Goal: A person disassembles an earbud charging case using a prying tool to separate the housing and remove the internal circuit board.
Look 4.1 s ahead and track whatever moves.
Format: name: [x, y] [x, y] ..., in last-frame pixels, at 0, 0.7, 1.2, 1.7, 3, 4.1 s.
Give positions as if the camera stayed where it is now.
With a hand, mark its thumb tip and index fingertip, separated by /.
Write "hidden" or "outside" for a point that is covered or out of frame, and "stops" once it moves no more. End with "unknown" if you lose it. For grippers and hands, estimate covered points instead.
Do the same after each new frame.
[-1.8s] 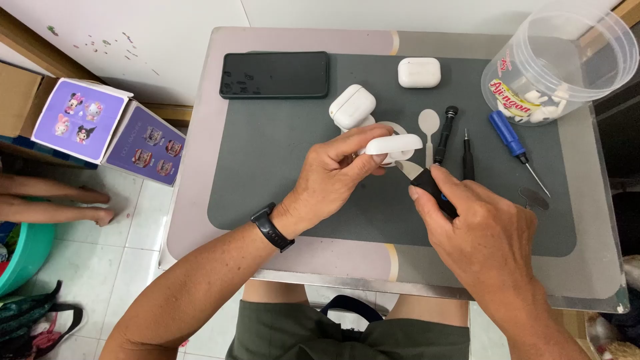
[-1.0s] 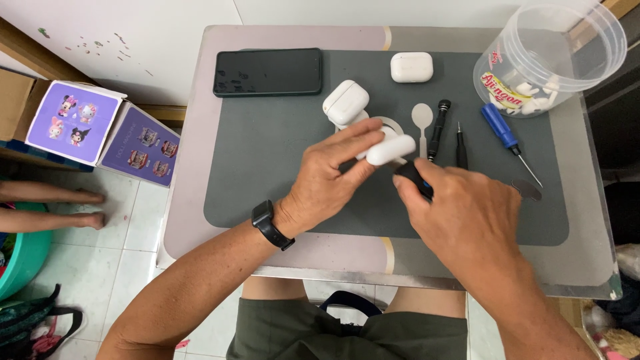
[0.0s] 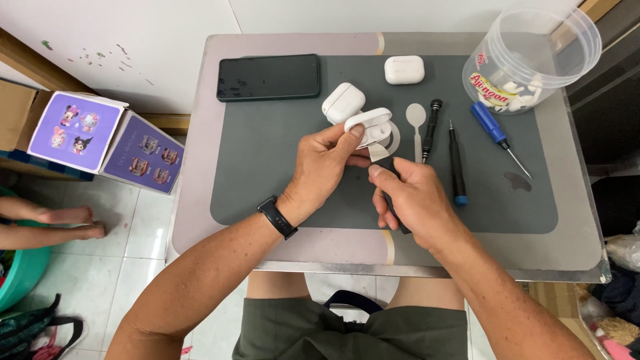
black-handled prying tool: [385, 166] [389, 163] [409, 201] [406, 201] [424, 175] [404, 193]
white earbud case outer shell: [372, 134] [375, 133] [377, 146] [372, 145] [375, 155] [372, 169]
white earbud case lid: [367, 119] [365, 121] [376, 135] [373, 139] [384, 140] [393, 166]
left hand: [362, 127]/[367, 119] [367, 141]/[375, 126] [379, 158]/[381, 133] [378, 154]/[378, 129] [385, 166]/[383, 144] [383, 189]/[391, 164]
right hand: [371, 168]/[373, 195] [379, 166]/[372, 189] [394, 174]/[380, 181] [394, 174]/[378, 182] [418, 180]/[414, 182] [402, 197]/[413, 211]

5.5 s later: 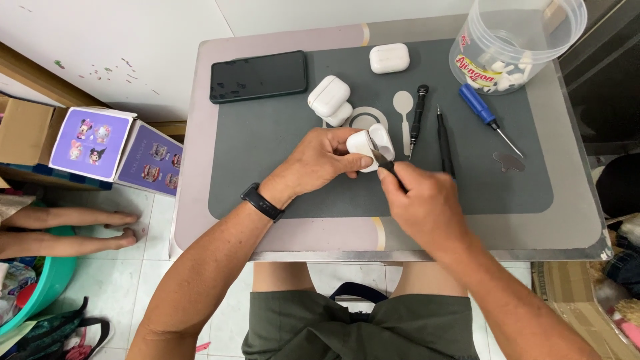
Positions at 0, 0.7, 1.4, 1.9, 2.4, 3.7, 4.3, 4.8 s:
black-handled prying tool: [386, 165] [383, 162] [382, 160] [398, 174] [393, 173] [385, 171] [391, 161] [428, 163]
white earbud case lid: [382, 140] [383, 140] [381, 136] [385, 147] [384, 144] [381, 139] [378, 125] [380, 128]
left hand: [370, 163]/[376, 138] [372, 163]/[375, 141] [372, 156]/[375, 141] [370, 165]/[380, 146] [371, 160]/[378, 142] [372, 151]/[369, 132] [362, 141]/[357, 115] [360, 143]/[363, 116]
right hand: [386, 169]/[401, 195] [381, 166]/[394, 182] [384, 161]/[395, 181] [401, 177]/[429, 202] [395, 178]/[420, 197] [383, 187]/[401, 199] [393, 170]/[409, 188] [403, 174]/[405, 164]

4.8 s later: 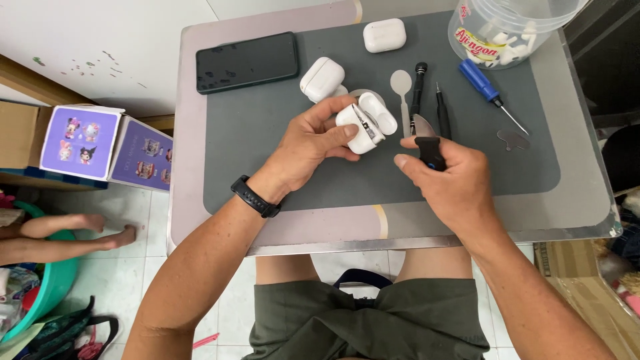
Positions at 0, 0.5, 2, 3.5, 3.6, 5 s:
black-handled prying tool: [429, 147] [424, 126] [489, 123] [425, 123] [423, 117] [414, 113]
white earbud case outer shell: [354, 130] [362, 138] [368, 150] [247, 146] stops
white earbud case lid: [378, 112] [380, 115] [437, 99] [367, 123] [365, 122] hidden
earbud case insert with circuit board: [368, 124] [373, 128] [422, 125] [363, 141] [366, 140] [362, 135]
left hand: [357, 129]/[359, 99] [362, 137]/[362, 101] [363, 164]/[363, 147] [357, 157]/[352, 99] [359, 152]/[356, 101] [345, 147]/[352, 118]
right hand: [404, 159]/[405, 149] [396, 143]/[396, 126] [451, 109]/[449, 109] [387, 125]/[392, 112] [387, 123]/[390, 114] [385, 123]/[369, 117]

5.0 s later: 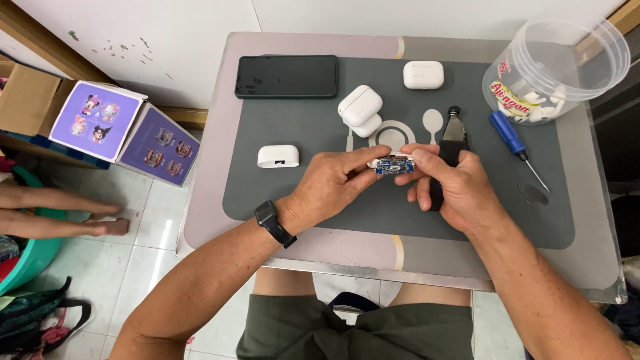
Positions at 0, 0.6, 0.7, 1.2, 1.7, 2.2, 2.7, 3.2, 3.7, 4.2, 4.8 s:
black-handled prying tool: [449, 153] [445, 157] [444, 157] [462, 151] [470, 140] [465, 140] [424, 184] stops
white earbud case lid: hidden hidden hidden [395, 167] [389, 158] hidden hidden hidden hidden [381, 166] [385, 160]
earbud case insert with circuit board: [393, 165] [388, 163] [387, 161] [384, 152] [377, 142] [389, 161] [385, 156] [385, 157] [384, 156] [383, 150] [386, 148]
left hand: [375, 173]/[387, 147] [376, 170]/[387, 147] [375, 168]/[386, 144] [375, 169]/[382, 144] [369, 159]/[375, 141] [372, 171]/[384, 149] [368, 164]/[380, 144] [369, 164]/[383, 141] [375, 167]/[381, 137] [371, 161]/[375, 138] [373, 159]/[380, 136]
right hand: [418, 157]/[402, 148] [414, 160]/[399, 147] [413, 161]/[399, 147] [440, 141]/[416, 139] [459, 161]/[477, 111] [479, 157]/[468, 137] [430, 131]/[421, 106] [390, 161]/[389, 142] [390, 163]/[388, 139] [396, 164]/[396, 126] [396, 161]/[401, 119]

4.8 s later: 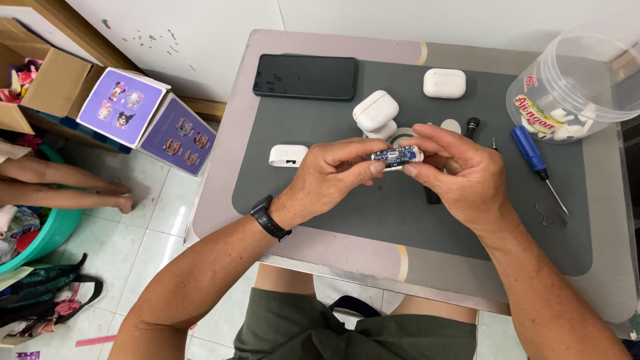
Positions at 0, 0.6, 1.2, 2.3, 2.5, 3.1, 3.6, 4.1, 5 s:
white earbud case lid: [395, 168] [402, 164] [402, 162] [399, 161] [405, 161] [405, 158] [409, 146] [405, 149] [404, 156]
earbud case insert with circuit board: [397, 156] [395, 152] [394, 147] [392, 143] [394, 146] [381, 154] [395, 158] [388, 153] [385, 155]
left hand: [382, 166]/[391, 143] [377, 160]/[385, 134] [374, 154]/[383, 132] [376, 161]/[377, 116] [383, 171]/[384, 126] [382, 170]/[390, 138] [387, 185]/[401, 150] [380, 155]/[388, 138] [379, 151]/[388, 142]
right hand: [407, 169]/[416, 127] [409, 170]/[420, 129] [403, 172]/[416, 125] [407, 163]/[408, 126] [412, 162]/[416, 125] [426, 151]/[415, 125] [423, 157]/[411, 132] [402, 161]/[407, 137] [397, 163]/[405, 146]

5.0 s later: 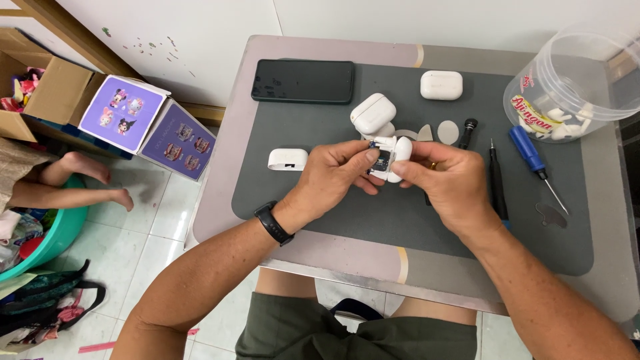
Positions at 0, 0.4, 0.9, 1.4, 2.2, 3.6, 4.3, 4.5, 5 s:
white earbud case lid: [401, 158] [403, 159] [400, 167] [402, 166] [397, 173] [306, 141] [311, 125] stops
earbud case insert with circuit board: [382, 157] [381, 153] [380, 153] [382, 156] [380, 159] [238, 160] [398, 130] [405, 130] [404, 137]
left hand: [375, 153]/[384, 145] [381, 163]/[383, 147] [378, 165]/[380, 147] [381, 167]/[386, 153] [377, 168]/[379, 155] [233, 167]/[243, 153] [396, 137]/[402, 125] [394, 139]/[400, 122] [396, 143]/[397, 119]
right hand: [394, 165]/[401, 148] [393, 168]/[404, 154] [393, 175]/[400, 163] [403, 178]/[401, 159] [394, 185]/[396, 164] [311, 151]/[302, 134] [414, 140]/[411, 118] [420, 141]/[420, 119] [408, 158]/[404, 134]

